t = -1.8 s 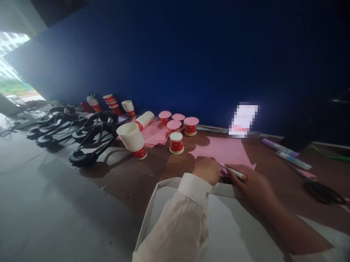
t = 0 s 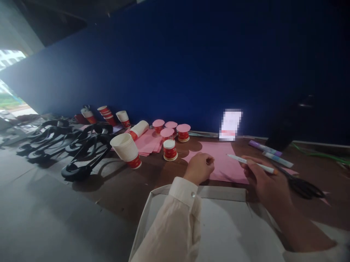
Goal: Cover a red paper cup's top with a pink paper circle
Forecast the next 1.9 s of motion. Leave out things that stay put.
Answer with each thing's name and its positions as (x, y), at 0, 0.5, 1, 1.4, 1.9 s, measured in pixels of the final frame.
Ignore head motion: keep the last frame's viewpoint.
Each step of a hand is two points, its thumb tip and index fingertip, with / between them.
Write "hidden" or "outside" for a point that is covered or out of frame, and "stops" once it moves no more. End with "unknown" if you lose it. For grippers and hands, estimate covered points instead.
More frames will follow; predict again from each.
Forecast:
left hand: (211, 163)/(213, 162) (218, 160)/(216, 157) (217, 157)/(216, 157) (220, 158)/(218, 158) (225, 160)/(223, 160)

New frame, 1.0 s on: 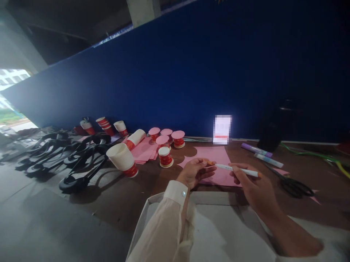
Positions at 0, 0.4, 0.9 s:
left hand: (209, 161)/(208, 161) (212, 162)/(210, 163) (216, 164)/(215, 164)

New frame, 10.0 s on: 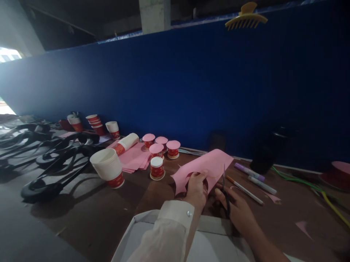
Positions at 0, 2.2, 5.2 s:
left hand: (210, 170)/(205, 172) (214, 171)/(209, 173) (213, 171)/(214, 176)
right hand: (215, 188)/(213, 186) (216, 188)/(215, 190) (215, 191)/(214, 193)

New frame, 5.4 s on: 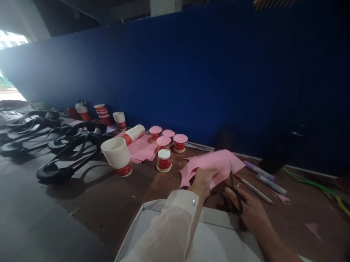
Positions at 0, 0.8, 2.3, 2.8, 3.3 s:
black scissors: (234, 191) (238, 190) stops
left hand: (223, 166)/(221, 172) (229, 166)/(226, 173) (228, 170)/(224, 175) (230, 171)/(223, 175) (218, 161)/(219, 167)
right hand: (224, 189)/(221, 186) (228, 187)/(230, 197) stops

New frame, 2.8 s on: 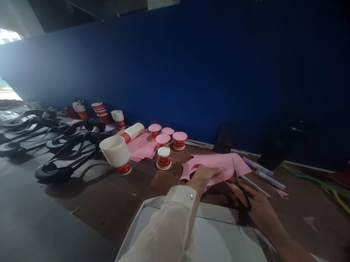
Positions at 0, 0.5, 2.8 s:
left hand: (230, 167)/(223, 171) (218, 158)/(218, 164) unknown
right hand: (228, 185)/(231, 193) (227, 188)/(230, 194) (230, 188)/(238, 203)

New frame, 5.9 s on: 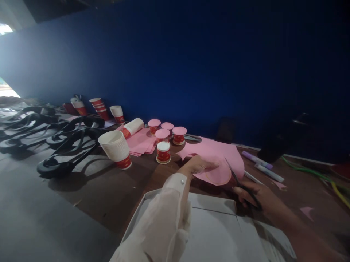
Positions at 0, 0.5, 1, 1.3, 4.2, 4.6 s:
pink paper sheet with scalloped edge: (214, 158) (214, 158) (214, 158) (214, 160) (217, 165) hidden
left hand: (219, 168)/(215, 158) (220, 167)/(218, 165) (222, 166)/(220, 163) (221, 167)/(218, 165) (220, 174)/(204, 171) unknown
right hand: (230, 186)/(235, 197) (231, 187)/(235, 197) (232, 188)/(235, 197) (234, 187)/(238, 196) (233, 194)/(239, 205) (232, 191)/(239, 201)

